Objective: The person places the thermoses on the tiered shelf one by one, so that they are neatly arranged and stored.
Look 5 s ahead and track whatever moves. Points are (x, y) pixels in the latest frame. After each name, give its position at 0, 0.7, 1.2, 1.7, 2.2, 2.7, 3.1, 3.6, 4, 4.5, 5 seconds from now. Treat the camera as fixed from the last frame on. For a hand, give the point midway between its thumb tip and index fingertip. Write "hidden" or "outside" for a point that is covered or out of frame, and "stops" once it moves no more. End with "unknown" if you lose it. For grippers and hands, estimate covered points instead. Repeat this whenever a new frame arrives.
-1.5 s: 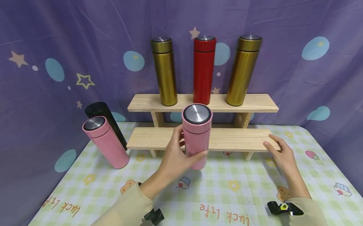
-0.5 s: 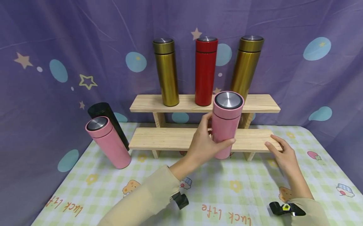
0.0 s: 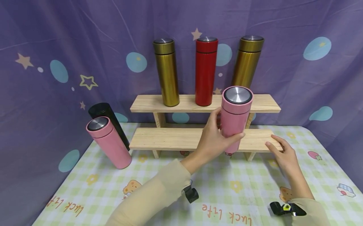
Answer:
pink thermos: (234, 121) (247, 115) (251, 113) stops
left hand: (230, 120) (241, 116) (245, 114) (245, 114) (246, 113) (247, 113) (246, 113) (240, 113) (234, 117) (227, 125) (212, 129)

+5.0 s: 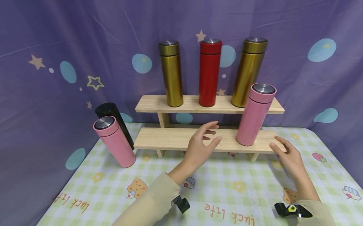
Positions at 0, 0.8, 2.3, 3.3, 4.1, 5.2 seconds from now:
left hand: (216, 129) (190, 140) (138, 160) (104, 158) (107, 148) (111, 142)

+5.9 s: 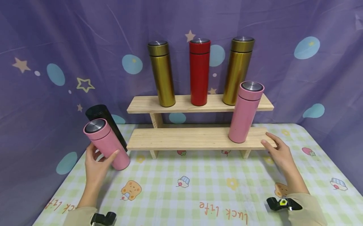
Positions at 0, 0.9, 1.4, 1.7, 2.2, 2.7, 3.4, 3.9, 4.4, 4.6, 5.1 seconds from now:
pink thermos: (107, 144) (99, 140) (104, 137) (109, 137) (120, 136) (130, 132) (145, 128) (154, 123) (163, 119) (167, 118) (178, 116)
left hand: (103, 145) (98, 144) (104, 142) (109, 142) (120, 140) (130, 137) (144, 133) (151, 127) (161, 122) (164, 121) (174, 118)

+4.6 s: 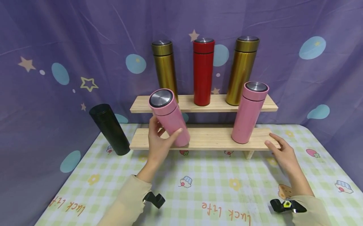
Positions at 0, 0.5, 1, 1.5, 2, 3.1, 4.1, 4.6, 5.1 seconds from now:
pink thermos: (171, 117) (181, 116) (190, 113) (198, 111) (205, 111) stops
left hand: (168, 121) (177, 118) (186, 115) (194, 111) (199, 111) (197, 113) (179, 124) (163, 131) (148, 136)

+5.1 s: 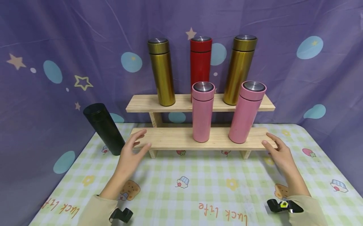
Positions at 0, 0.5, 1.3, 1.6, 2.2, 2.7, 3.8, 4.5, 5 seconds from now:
black thermos: (105, 129) (105, 129) (105, 129) (105, 129) (105, 129) (105, 129) (105, 129) (101, 125) (96, 121)
left hand: (144, 136) (130, 143) (108, 146) (102, 144) (96, 138) (98, 131) (102, 128) (98, 126) (95, 123)

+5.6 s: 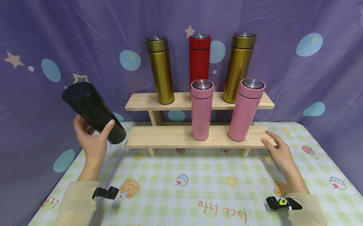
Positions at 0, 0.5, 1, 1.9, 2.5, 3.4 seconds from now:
black thermos: (95, 112) (105, 112) (119, 111) (139, 110) (153, 109) (161, 110)
left hand: (96, 116) (106, 115) (119, 115) (137, 114) (150, 112) (158, 111)

